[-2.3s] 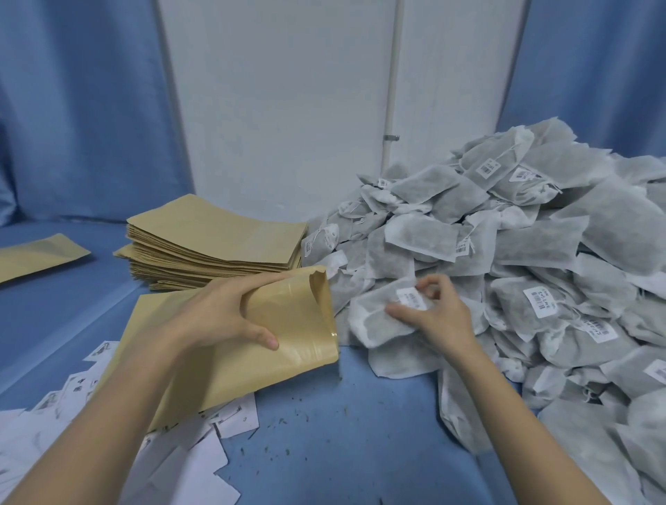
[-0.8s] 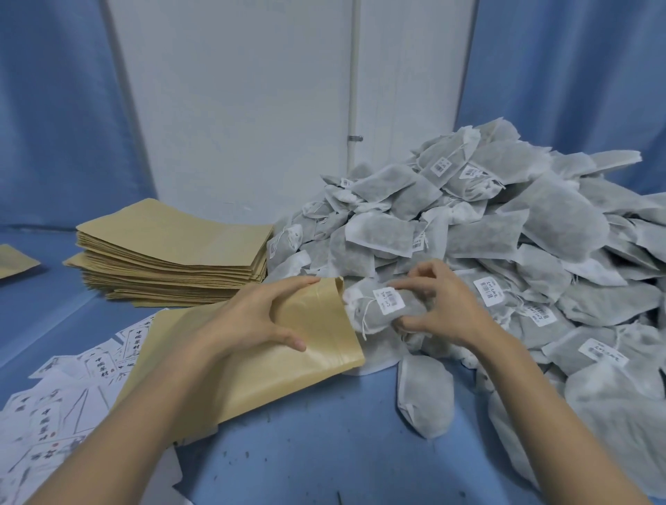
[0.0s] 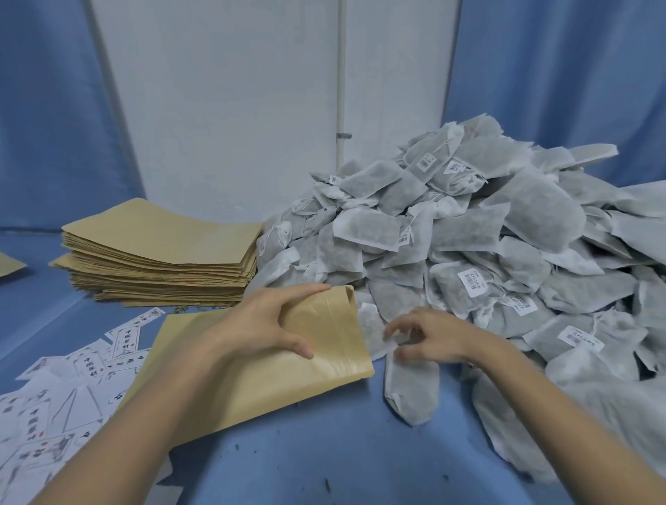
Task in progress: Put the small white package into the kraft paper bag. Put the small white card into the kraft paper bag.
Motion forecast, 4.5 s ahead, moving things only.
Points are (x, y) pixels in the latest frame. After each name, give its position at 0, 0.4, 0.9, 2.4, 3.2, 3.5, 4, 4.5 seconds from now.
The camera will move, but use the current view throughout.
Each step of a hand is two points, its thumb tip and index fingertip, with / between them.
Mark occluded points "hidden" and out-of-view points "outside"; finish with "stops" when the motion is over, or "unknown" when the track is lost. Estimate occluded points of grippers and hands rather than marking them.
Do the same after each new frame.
kraft paper bag with window: (255, 359) (254, 357) (264, 361) outside outside (14, 384) (78, 319) (109, 291)
small white sachet: (412, 387) (417, 358) hidden hidden hidden hidden hidden hidden
small white card: hidden hidden hidden (161, 349) (144, 317) hidden hidden hidden
left hand: (313, 356)/(333, 284) (312, 356)/(331, 282) (319, 362)/(345, 288) (71, 363)/(87, 290) (80, 365)/(96, 292) (100, 360)/(120, 290) (134, 378)/(74, 231) (93, 306)/(91, 191)
right hand: (393, 355)/(380, 337) (414, 343)/(409, 322) (322, 327)/(315, 321) (163, 338)/(157, 342) (135, 305)/(127, 300) (126, 325)/(120, 318) (114, 251)/(103, 273) (152, 275)/(119, 277)

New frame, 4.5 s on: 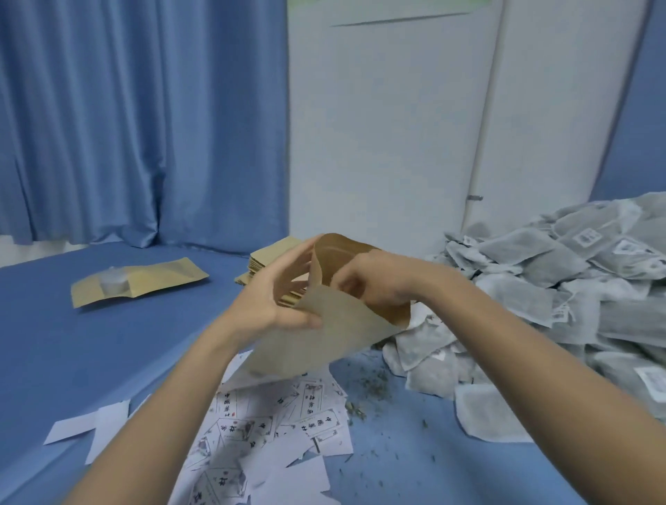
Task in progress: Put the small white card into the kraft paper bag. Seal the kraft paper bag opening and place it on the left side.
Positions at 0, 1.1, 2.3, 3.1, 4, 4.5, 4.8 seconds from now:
kraft paper bag with window: (323, 318) (399, 333) (422, 355) (418, 355) (407, 354) (417, 363) (420, 362)
left hand: (321, 328)/(325, 243) (349, 219)/(352, 235) (380, 227)/(375, 252) (364, 229)/(362, 255) (354, 236)/(353, 259) (396, 254)/(379, 253) (395, 262)/(381, 250)
right hand: (347, 310)/(325, 307) (455, 216)/(467, 215) (393, 240)/(425, 243) (423, 246)/(444, 246) (486, 259)/(532, 251) (396, 252)/(408, 252) (435, 262)/(459, 260)

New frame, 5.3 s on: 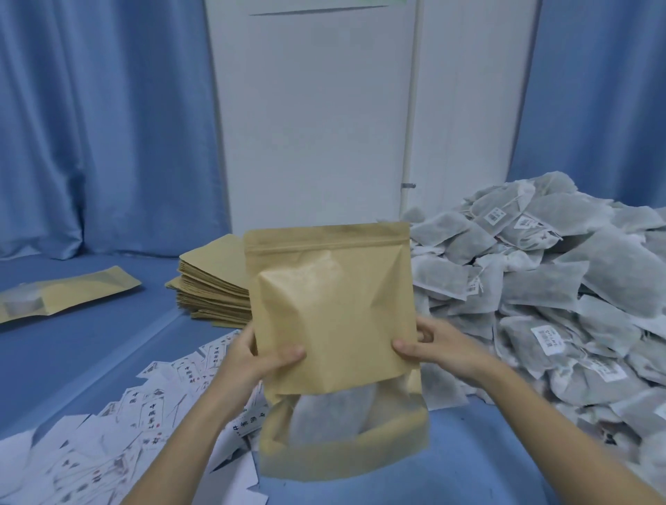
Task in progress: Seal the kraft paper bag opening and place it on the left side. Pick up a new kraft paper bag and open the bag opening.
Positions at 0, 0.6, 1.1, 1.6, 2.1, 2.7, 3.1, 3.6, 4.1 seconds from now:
kraft paper bag with window: (335, 349) (295, 304) (83, 261) (108, 268) stops
kraft paper bag with window: (219, 258) (219, 258) (219, 258) (249, 267) (222, 277) (256, 255) (279, 361) (275, 381) (293, 391)
left hand: (303, 351)/(290, 318) (199, 291)/(234, 291) (123, 274)/(139, 274) (179, 302)/(184, 305) (221, 277)/(226, 281) (228, 305)/(252, 236) (313, 420)/(300, 328) (345, 345)/(334, 333) (366, 333)/(361, 345)
right hand: (392, 344)/(381, 325) (334, 309)/(317, 303) (132, 245)/(142, 254) (232, 292)/(254, 272) (233, 309)/(226, 298) (336, 229)/(296, 237) (349, 335)/(342, 336) (352, 350)/(352, 354) (355, 338)/(338, 340)

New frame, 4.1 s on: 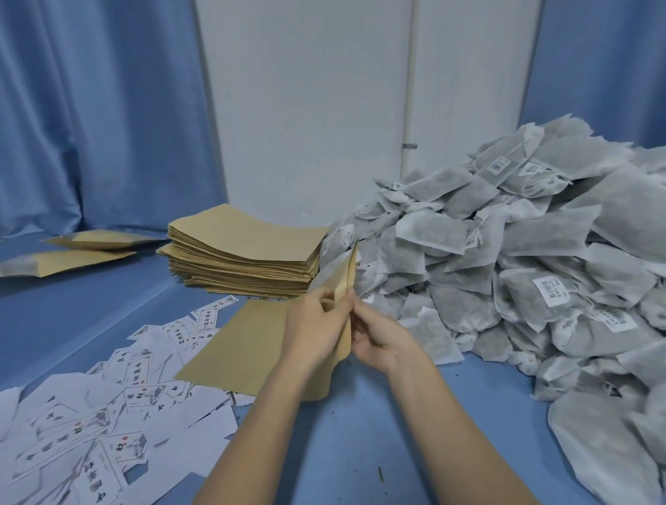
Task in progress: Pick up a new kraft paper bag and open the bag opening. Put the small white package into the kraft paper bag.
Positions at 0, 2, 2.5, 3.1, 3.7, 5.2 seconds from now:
kraft paper bag with window: (273, 342) (280, 319) (307, 307) (264, 320) (259, 335) (271, 339)
small white sachet: (432, 336) (432, 336) (432, 336) (432, 336) (411, 329) (376, 307)
left hand: (352, 285)/(348, 299) (348, 302)/(352, 326) (417, 309)/(403, 301) (338, 337)/(341, 276) (327, 354)/(329, 291) (347, 346)/(345, 286)
right hand: (343, 292)/(326, 296) (348, 273)/(341, 293) unknown

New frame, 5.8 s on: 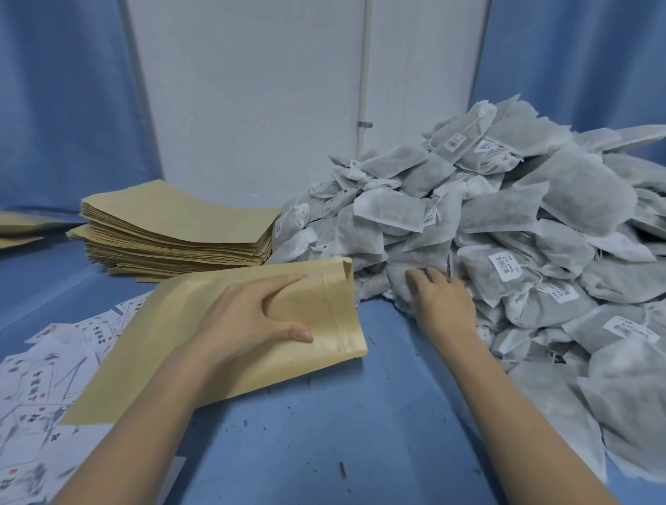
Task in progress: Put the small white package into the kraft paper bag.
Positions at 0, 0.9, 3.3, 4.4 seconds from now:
kraft paper bag with window: (224, 333) (231, 336) (239, 345) (213, 352)
small white sachet: hidden hidden (392, 300) (378, 327)
left hand: (317, 339)/(313, 270) (325, 340)/(324, 274) (321, 358)/(337, 285) (311, 344)/(317, 277)
right hand: (421, 297)/(413, 271) (320, 308)/(310, 303) (323, 336)/(317, 326) (343, 310)/(354, 308)

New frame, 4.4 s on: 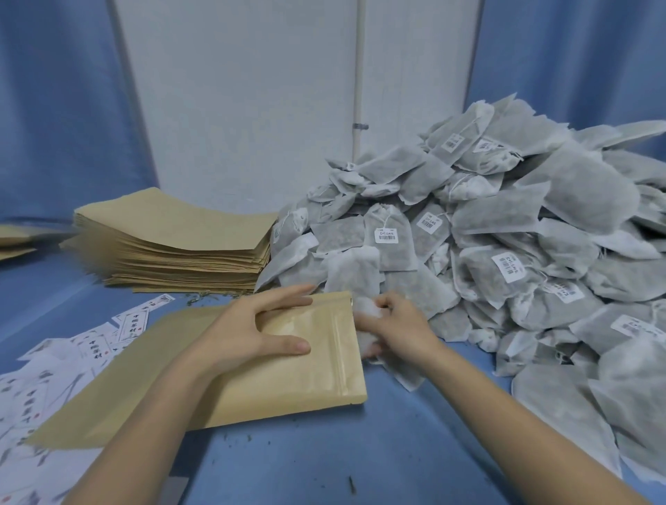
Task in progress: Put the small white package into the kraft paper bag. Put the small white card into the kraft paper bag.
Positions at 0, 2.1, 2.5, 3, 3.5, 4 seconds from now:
kraft paper bag with window: (213, 367) (223, 247) (42, 229) (3, 255) (18, 258) (23, 277)
small white card: hidden hidden (169, 336) (169, 336) (178, 325) (115, 223)
left hand: (314, 354)/(319, 285) (276, 292)/(323, 190) (42, 240)/(40, 157) (25, 256)/(14, 185) (57, 262)/(25, 180) (73, 278)/(57, 198)
right hand: (346, 317)/(357, 314) (297, 241)/(289, 226) (115, 169)/(103, 194) (149, 382)/(176, 338) (190, 297)/(199, 320) (147, 221)/(130, 219)

